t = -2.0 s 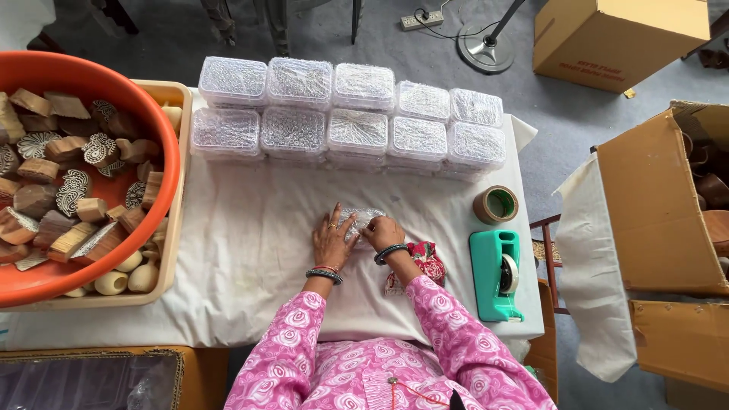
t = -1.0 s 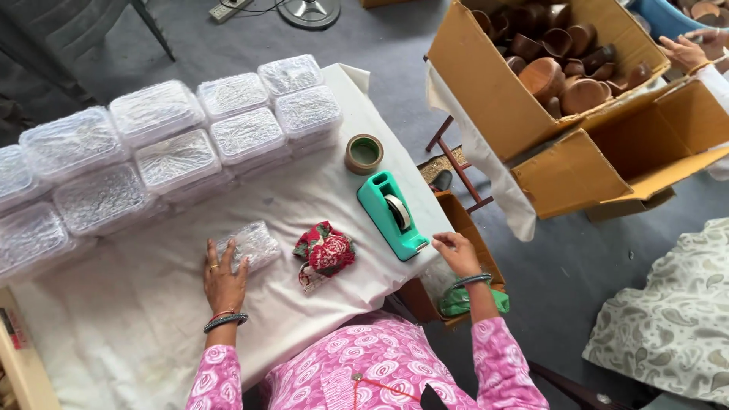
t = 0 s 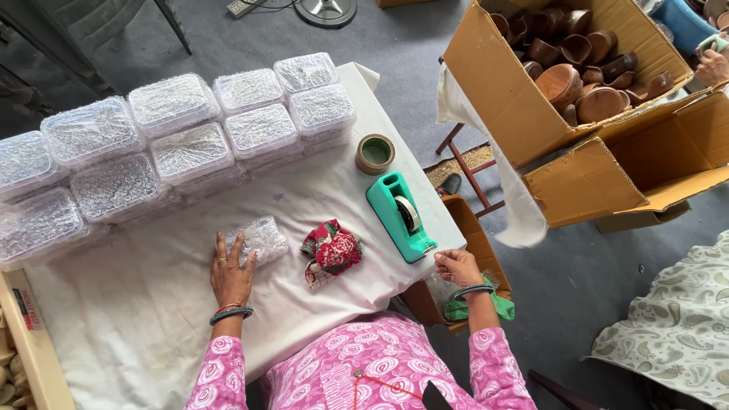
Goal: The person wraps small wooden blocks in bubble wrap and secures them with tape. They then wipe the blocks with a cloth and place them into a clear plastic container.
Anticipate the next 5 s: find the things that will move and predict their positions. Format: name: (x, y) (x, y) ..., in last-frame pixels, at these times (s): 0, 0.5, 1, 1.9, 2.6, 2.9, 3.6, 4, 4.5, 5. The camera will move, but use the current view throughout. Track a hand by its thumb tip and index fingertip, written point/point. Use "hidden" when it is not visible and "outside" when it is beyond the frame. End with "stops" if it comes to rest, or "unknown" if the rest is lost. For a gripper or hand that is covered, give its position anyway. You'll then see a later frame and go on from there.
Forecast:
clear plastic container with bubble-wrapped blocks: (257, 243) (253, 249) (256, 250) (256, 252) (248, 252) (252, 253) (250, 255) (252, 256) (254, 254) (276, 116)
left hand: (255, 253)/(241, 233) (254, 258)/(239, 238) (262, 257)/(246, 237) (260, 259)/(245, 239) (209, 273)/(213, 265) (244, 273)/(224, 271) (250, 271)/(232, 266) (251, 272)/(230, 268) (237, 272)/(238, 270) (231, 288)/(245, 292)
right hand: (437, 255)/(437, 256) (456, 262)/(459, 261) (283, 238)/(289, 238) (270, 240)/(293, 225) (293, 254)/(288, 242) (288, 244)/(294, 227) (261, 256)/(266, 213) (259, 260)/(265, 217) (271, 253)/(278, 219) (298, 113)/(309, 106)

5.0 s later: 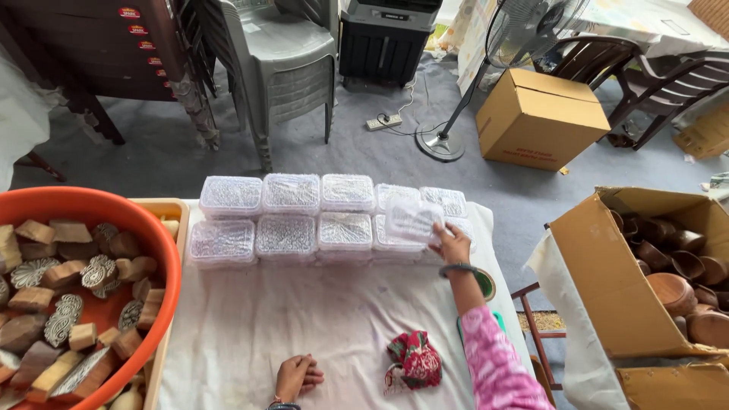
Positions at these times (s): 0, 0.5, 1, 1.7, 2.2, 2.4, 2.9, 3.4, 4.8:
clear plastic container with bubble-wrapped blocks: (415, 221) (405, 194) stops
red floral cloth: (415, 360) (415, 360) (415, 360) (415, 360) (415, 360) (415, 360) (415, 360) (397, 330) (398, 327)
small carved wooden block: (82, 336) (82, 336) (82, 336) (82, 336) (82, 336) (82, 336) (82, 336) hidden (140, 245)
left hand: (308, 352)/(316, 362) (312, 355)/(318, 368) (311, 356)/(316, 370) (309, 354)/(314, 370) (307, 344)/(315, 360) (308, 343)/(316, 358) (317, 341)/(319, 351) (118, 271)/(116, 258) (146, 252)/(129, 241)
right hand: (434, 226)/(440, 221) (424, 194)/(428, 194) (422, 194)/(427, 190) (381, 204)/(388, 188) (392, 205)/(398, 193) (392, 291)/(394, 276) (394, 326)/(398, 323) (394, 327)/(398, 331) (395, 328)/(403, 314)

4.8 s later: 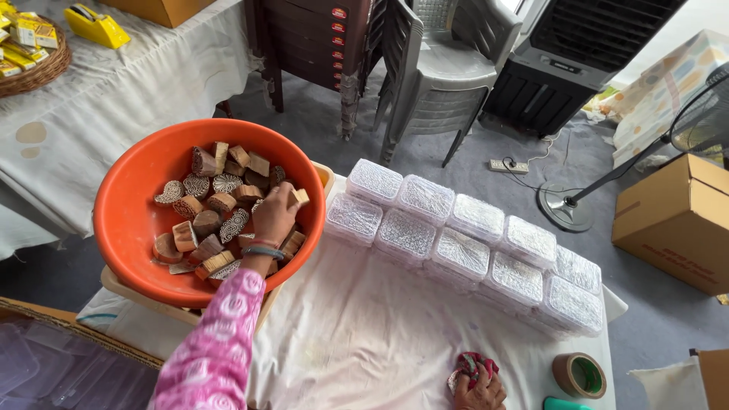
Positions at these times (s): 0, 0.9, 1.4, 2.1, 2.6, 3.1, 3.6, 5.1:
red floral cloth: (474, 372) (461, 374) outside (547, 408) (510, 376) (515, 400) outside outside
small carved wooden block: (298, 198) (415, 323) (438, 345) (442, 349) (446, 352) (440, 361) hidden (433, 337)
left hand: (300, 205)/(292, 191) (404, 303)/(419, 320) (425, 324)/(440, 338) (443, 322)/(456, 338) (444, 321)/(451, 336) (444, 323)/(446, 322) (432, 315)/(437, 336) (428, 314)/(438, 336)
right hand: (467, 372)/(480, 362) (439, 363)/(444, 344) (459, 405)/(464, 386) (482, 374)/(495, 355) (474, 348)/(481, 330) (464, 362)/(465, 348) (461, 386)/(465, 357) (455, 396)/(453, 370)

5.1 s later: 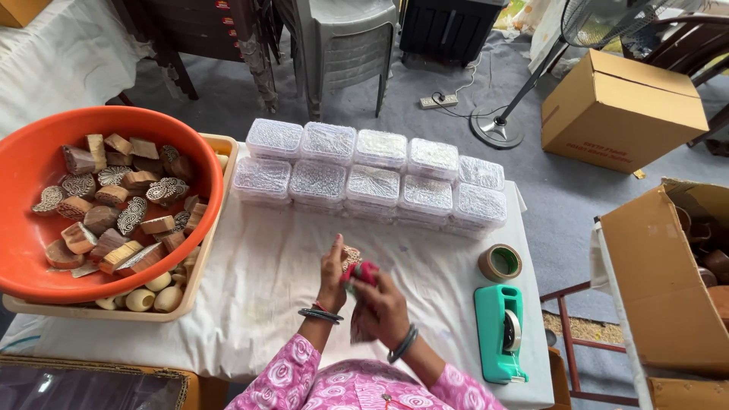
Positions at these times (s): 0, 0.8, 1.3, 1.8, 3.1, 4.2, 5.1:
red floral cloth: (362, 287) (379, 292) (367, 284) (387, 278) (374, 292) (377, 294) (373, 279)
small carved wooden block: (350, 257) (361, 282) (359, 282) (357, 282) (366, 271) (353, 269) (359, 272)
left hand: (340, 239)/(355, 256) (345, 253)/(363, 268) (349, 254)/(354, 273) (343, 248)/(359, 274) (355, 258)/(368, 258) (345, 255)/(346, 256) (348, 259)/(354, 262)
right hand: (369, 298)/(359, 275) (373, 285)/(375, 269) (364, 298)/(361, 270) (388, 260)/(383, 260) (366, 282)/(374, 285) (374, 296)/(369, 275) (356, 290)/(370, 253)

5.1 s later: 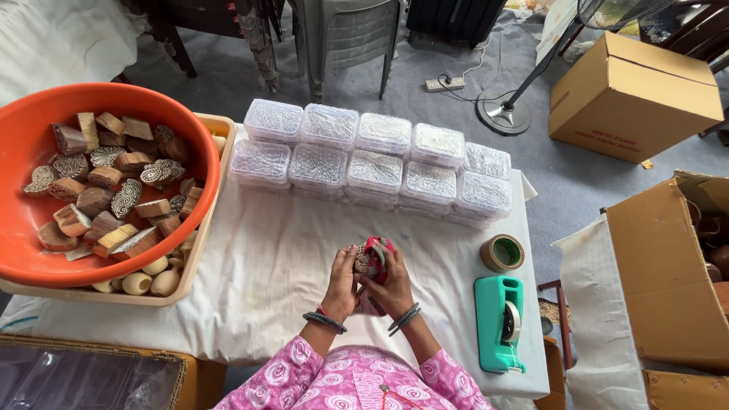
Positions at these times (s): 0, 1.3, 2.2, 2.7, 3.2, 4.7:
red floral cloth: (376, 268) (368, 305) (368, 305) (354, 297) (364, 286) (353, 286)
small carved wooden block: (361, 260) (359, 262) (441, 283) (441, 275) stops
owl-patterned wooden block: (162, 172) (162, 172) (162, 172) (162, 172) (162, 172) (117, 127)
left hand: (350, 246)/(356, 249) (346, 252)/(356, 251) (332, 279)/(340, 283) (247, 237)/(257, 238) (163, 165)/(152, 154) (149, 143)/(122, 127)
right hand: (358, 278)/(374, 242) (376, 290)/(385, 265) (432, 284)/(450, 268) (359, 304)/(368, 276) (372, 288)/(378, 275) (365, 292)/(372, 274)

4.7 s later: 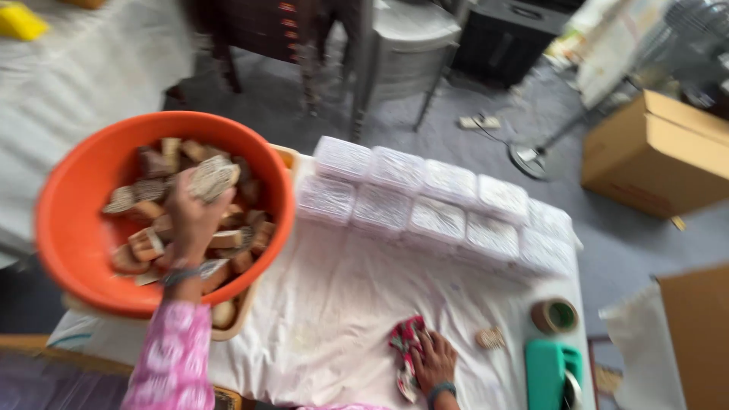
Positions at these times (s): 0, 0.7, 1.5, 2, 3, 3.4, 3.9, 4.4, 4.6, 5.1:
red floral cloth: (408, 347) (473, 353) (463, 356) (456, 367) (480, 353) (480, 357) (470, 350) (462, 369) (464, 363) (466, 360)
owl-patterned wooden block: (213, 179) (408, 318) (434, 316) (427, 314) (427, 307) (444, 328) (433, 325) (421, 327) (426, 331) (430, 334)
left hand: (233, 192)/(209, 173) (386, 308)/(402, 301) (418, 320)/(421, 305) (408, 310)/(415, 298) (412, 307)/(421, 303) (443, 330)/(441, 314) (440, 334)/(435, 314) (425, 323)/(418, 308) (436, 333)/(431, 318) (443, 342)/(437, 325)
right hand: (412, 349)/(420, 331) (460, 345)/(470, 327) (443, 346)/(449, 325) (441, 358)/(443, 339) (468, 335)/(474, 321) (462, 331)/(465, 314) (460, 334)/(463, 320) (448, 344)/(446, 326) (451, 340)/(449, 324) (454, 345)/(449, 326)

